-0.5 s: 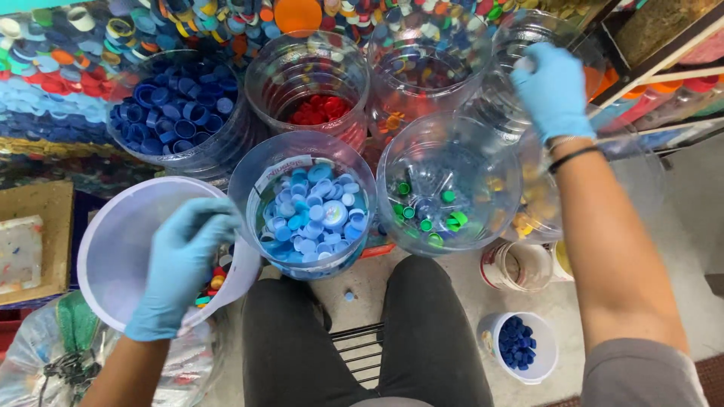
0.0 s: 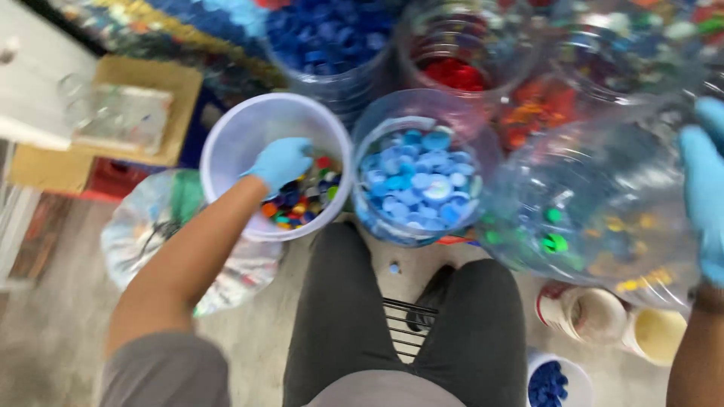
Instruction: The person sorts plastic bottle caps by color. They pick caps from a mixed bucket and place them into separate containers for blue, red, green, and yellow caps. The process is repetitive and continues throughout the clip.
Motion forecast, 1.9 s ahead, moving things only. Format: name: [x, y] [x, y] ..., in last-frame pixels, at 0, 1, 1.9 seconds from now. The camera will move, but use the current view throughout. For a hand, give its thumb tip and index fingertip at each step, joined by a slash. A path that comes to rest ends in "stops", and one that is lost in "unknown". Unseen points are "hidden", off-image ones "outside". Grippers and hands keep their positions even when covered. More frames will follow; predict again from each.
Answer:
left hand: [306, 162]/[311, 158] [321, 164]/[323, 164] [387, 209]/[386, 173]

